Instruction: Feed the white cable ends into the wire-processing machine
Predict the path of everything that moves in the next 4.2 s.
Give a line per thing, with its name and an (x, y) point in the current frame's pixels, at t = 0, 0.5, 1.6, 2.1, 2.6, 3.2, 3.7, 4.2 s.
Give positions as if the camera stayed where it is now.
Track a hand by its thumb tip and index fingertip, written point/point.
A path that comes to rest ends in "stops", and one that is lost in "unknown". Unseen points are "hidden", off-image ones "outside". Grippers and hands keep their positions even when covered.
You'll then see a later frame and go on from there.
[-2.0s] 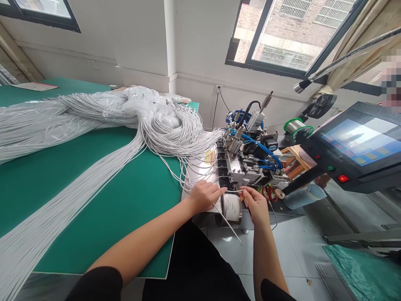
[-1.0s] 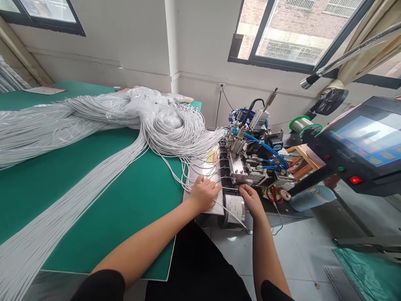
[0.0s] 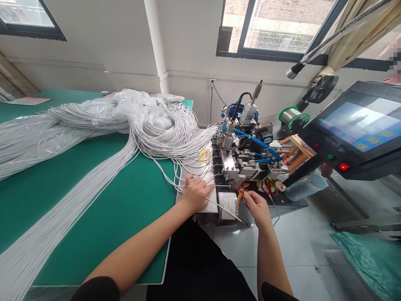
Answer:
white cable: (222, 208) (225, 209) (225, 191) (223, 186) (221, 185) (221, 185) (222, 186) (217, 176)
left hand: (206, 189)/(214, 186) (206, 190)/(213, 187) (215, 192)/(213, 193) (208, 189)/(218, 186) stops
right hand: (244, 193)/(245, 201) (242, 223)/(246, 232) (243, 187)/(239, 185) (233, 186)/(234, 188) (233, 185)/(234, 190) (233, 184)/(235, 190) (232, 185)/(235, 191) (241, 188)/(240, 193)

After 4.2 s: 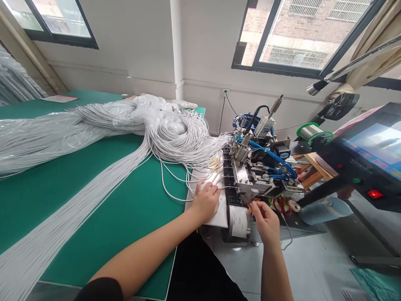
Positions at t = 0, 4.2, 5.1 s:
coiled bundle of white cables: (180, 138) (180, 131) (182, 128)
left hand: (217, 197)/(221, 192) (195, 143)/(191, 132) (187, 154)/(185, 144)

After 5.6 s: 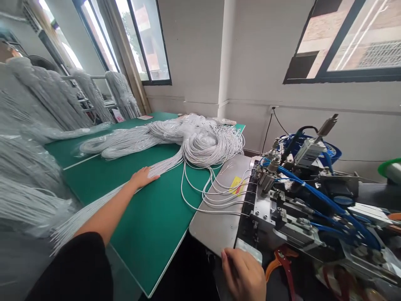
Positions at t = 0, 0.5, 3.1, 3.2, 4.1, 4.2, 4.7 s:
long bunch of white cables: (143, 178) (140, 184) (149, 175) (144, 178) (147, 212) (148, 222) (195, 221)
left hand: (158, 175)/(150, 167) (157, 177)/(147, 174) (168, 165)/(162, 170) (163, 167)/(158, 174) unknown
right hand: (226, 255)/(224, 256) (224, 254)/(225, 253) (226, 256)/(225, 256) (226, 256)/(225, 256) (202, 274)/(201, 271) (184, 251)/(176, 243) (190, 249)/(192, 250)

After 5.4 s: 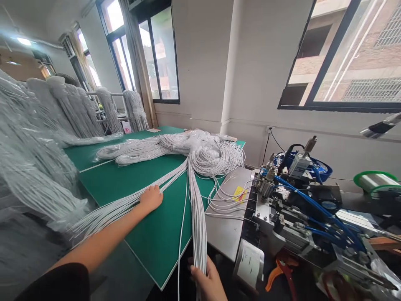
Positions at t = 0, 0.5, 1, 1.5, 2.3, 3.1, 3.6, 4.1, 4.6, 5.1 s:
long bunch of white cables: (198, 222) (197, 226) (197, 222) (208, 220) (209, 205) (203, 201) (204, 202) stops
white cable: hidden hidden hidden hidden hidden (221, 212) (228, 217) (233, 217) (232, 218) (225, 199)
left hand: (161, 193)/(156, 191) (149, 204)/(146, 203) unknown
right hand: (191, 267)/(193, 256) (185, 270)/(187, 263) (182, 267)/(184, 273) (207, 255)/(206, 260) (260, 262)/(257, 269) (269, 241)/(271, 247) (265, 241)/(266, 249) (262, 242)/(265, 252) (262, 242)/(266, 255) (269, 249)/(271, 258)

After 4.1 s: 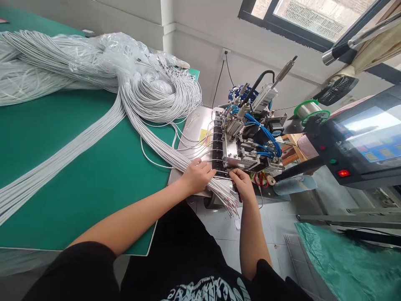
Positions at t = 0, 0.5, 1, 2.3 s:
white cable: (222, 172) (221, 172) (213, 156) (213, 156)
right hand: (230, 172)/(232, 178) (230, 173)/(231, 179) (238, 177)/(237, 181) (230, 172)/(231, 178)

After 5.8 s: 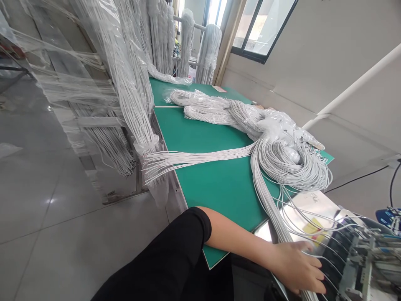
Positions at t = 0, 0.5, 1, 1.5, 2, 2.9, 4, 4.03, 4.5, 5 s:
long bunch of white cables: (276, 222) (278, 222) (276, 216) (277, 215) (276, 215) (272, 213) stops
white cable: hidden hidden outside outside outside outside (332, 283) stops
left hand: (300, 285)/(310, 287) (301, 281)/(307, 283) (320, 300)/outside (315, 296)/outside (306, 282)/(308, 291) (300, 280)/(319, 295) (302, 279)/(323, 296) (303, 280)/(322, 296) (316, 291)/(319, 297) (307, 281)/(312, 291)

